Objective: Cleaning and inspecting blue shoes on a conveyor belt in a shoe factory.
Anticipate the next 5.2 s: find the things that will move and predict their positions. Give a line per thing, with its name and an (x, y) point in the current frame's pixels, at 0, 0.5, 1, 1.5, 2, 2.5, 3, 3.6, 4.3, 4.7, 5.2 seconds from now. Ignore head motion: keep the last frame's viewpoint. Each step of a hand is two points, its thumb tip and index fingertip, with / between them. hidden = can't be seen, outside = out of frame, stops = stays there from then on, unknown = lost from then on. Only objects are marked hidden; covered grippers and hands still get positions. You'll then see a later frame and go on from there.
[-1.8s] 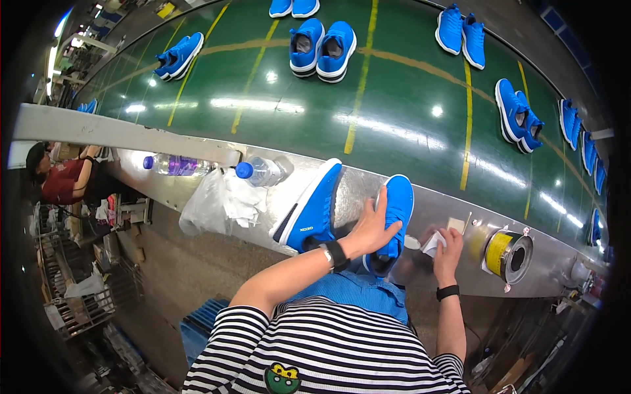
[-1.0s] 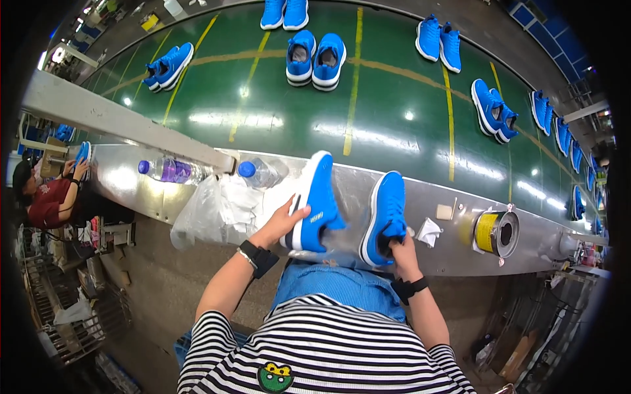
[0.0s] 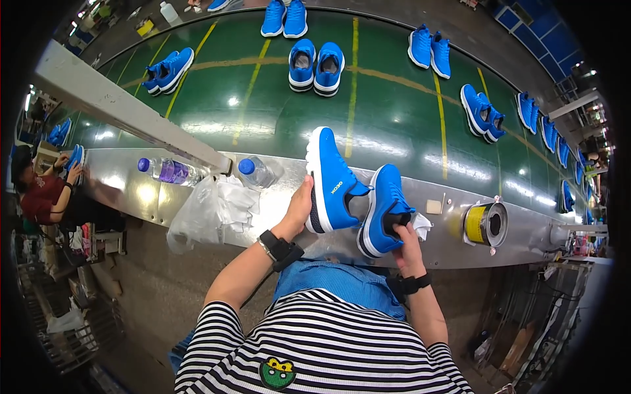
blue sneaker with white sole: (332, 183) (336, 190) (347, 228) (339, 244) (330, 218) (335, 193) (341, 201) (490, 204) (561, 183) (559, 171) (556, 172)
blue sneaker with white sole: (385, 211) (377, 201) (377, 201) (377, 201) (377, 201) (377, 201) (377, 201) (468, 219) (561, 187) (562, 173) (561, 173)
small white cloth: (422, 226) (422, 216) (389, 228) (336, 230) (344, 266) (366, 230) (436, 222) stops
blue sneaker with white sole: (474, 109) (474, 109) (474, 109) (474, 109) (474, 109) (474, 109) (474, 109) (474, 109) (474, 109) (474, 109) (481, 123)
blue sneaker with white sole: (491, 120) (491, 120) (491, 120) (491, 120) (491, 120) (491, 120) (491, 120) (491, 120) (491, 120) (491, 120) (499, 137)
left hand: (309, 175)/(322, 178) (314, 179)/(327, 183) (328, 216)/(341, 225) (325, 227)/(336, 233) (312, 204)/(328, 209) (315, 188)/(345, 195) (324, 206)/(335, 212) (372, 204)/(374, 207) (533, 174)/(529, 167) (546, 163)/(547, 151) (544, 157)/(538, 147)
right hand: (395, 224)/(393, 215) (427, 217)/(432, 210) (401, 218)/(400, 212) (339, 222)/(340, 223) (352, 260)/(351, 257) (380, 224)/(379, 220) (389, 252)/(388, 232) (483, 247)/(477, 218) (559, 193)/(559, 188) (557, 185)/(559, 181) (555, 185)/(560, 179)

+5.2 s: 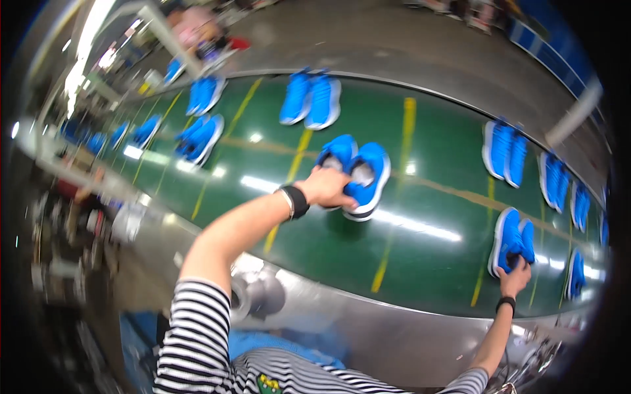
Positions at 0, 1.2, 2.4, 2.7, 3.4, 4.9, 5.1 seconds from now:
blue sneaker with white sole: (506, 242) (518, 251) stops
blue sneaker with white sole: (525, 243) (525, 258) stops
blue sneaker with white sole: (334, 164) (175, 230) (173, 232) (165, 227) (158, 230) (169, 220) (173, 213)
blue sneaker with white sole: (367, 180) (186, 230) (188, 238) (178, 233) (171, 232) (181, 220) (184, 215)
left hand: (351, 209)/(346, 187) (132, 235)/(135, 230) (123, 230)/(129, 227) (117, 228)/(117, 216) (111, 234)/(109, 219) (116, 209)/(125, 214) (119, 207)/(125, 207)
right hand: (500, 271)/(520, 257) (143, 236)/(150, 225) (138, 239)/(144, 231) (127, 235)/(132, 222) (125, 235)/(128, 220) (127, 208)/(134, 211) (132, 209)/(137, 208)

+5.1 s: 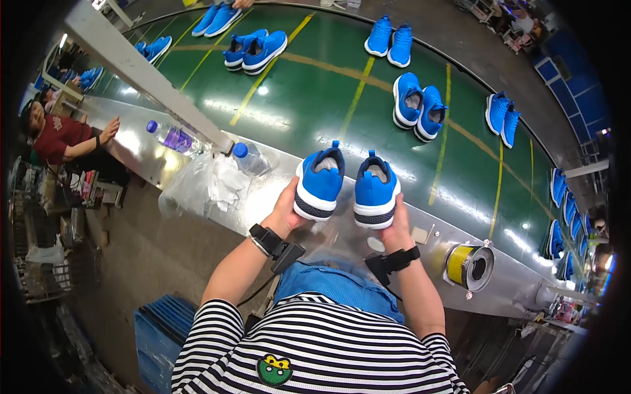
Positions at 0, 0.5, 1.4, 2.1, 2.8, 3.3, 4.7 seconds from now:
blue sneaker with white sole: (319, 182) (322, 188) (315, 198) (315, 195) (435, 209) (546, 206) (550, 213)
blue sneaker with white sole: (377, 191) (360, 193) (366, 202) (355, 198) (480, 228) (559, 215) hidden
blue sneaker with white sole: (406, 100) (406, 100) (406, 100) (406, 100) (406, 100) (406, 100) (308, 182)
left hand: (297, 175)/(319, 176) (302, 181)/(316, 184) (303, 221)/(309, 216) (303, 216)/(305, 205) (368, 217)/(359, 203) (487, 186)/(488, 167) (297, 234)/(295, 215)
right hand: (400, 190)/(381, 186) (381, 195)/(365, 192) (374, 229)/(372, 218) (361, 223)/(365, 208) (465, 251)/(463, 225) (545, 221)/(548, 216) (381, 232)/(394, 213)

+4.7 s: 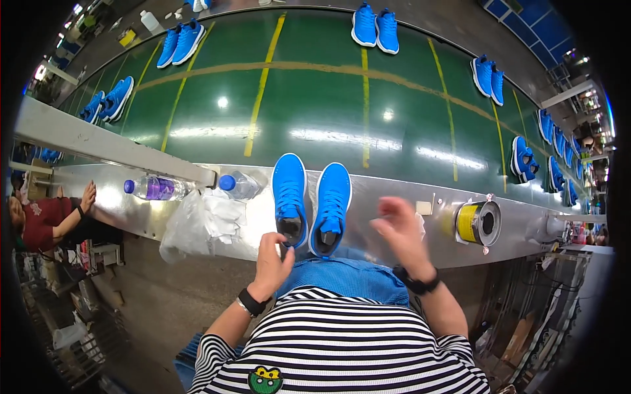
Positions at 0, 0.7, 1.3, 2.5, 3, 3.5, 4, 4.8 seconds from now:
blue sneaker with white sole: (290, 198) (300, 198) (299, 203) (299, 209) (298, 211) (305, 189) (304, 181) (301, 186)
blue sneaker with white sole: (330, 208) (348, 198) (356, 202) (339, 202) (344, 201) (355, 190) (342, 179) (350, 187)
left hand: (296, 252)/(288, 235) (287, 220)/(294, 211) (282, 221)/(286, 208) (280, 202)/(282, 198) (271, 193)/(282, 204) (269, 173)/(288, 180) (279, 175)/(302, 176) (283, 213)/(289, 205)
right hand: (375, 232)/(383, 207) (353, 218)/(350, 205) (363, 222)/(364, 201) (346, 209)/(350, 197) (367, 192)/(352, 201) (381, 182)/(363, 180) (365, 177)/(344, 173) (360, 216)/(355, 205)

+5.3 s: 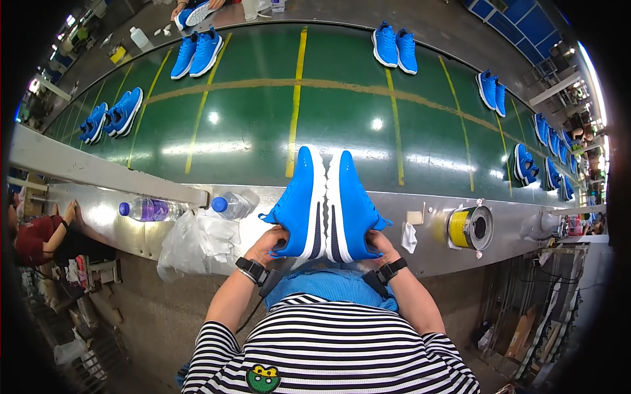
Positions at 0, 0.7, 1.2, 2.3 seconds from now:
blue sneaker with white sole: (300, 205) (297, 201) (296, 205) (436, 125)
blue sneaker with white sole: (351, 208) (355, 202) (349, 209) (461, 123)
left hand: (289, 235)/(296, 226) (282, 204)/(308, 207) (295, 228)/(298, 225) (359, 226)/(348, 216)
right hand: (358, 230)/(350, 224) (369, 204)/(345, 204) (356, 225)/(348, 219) (446, 160)/(447, 145)

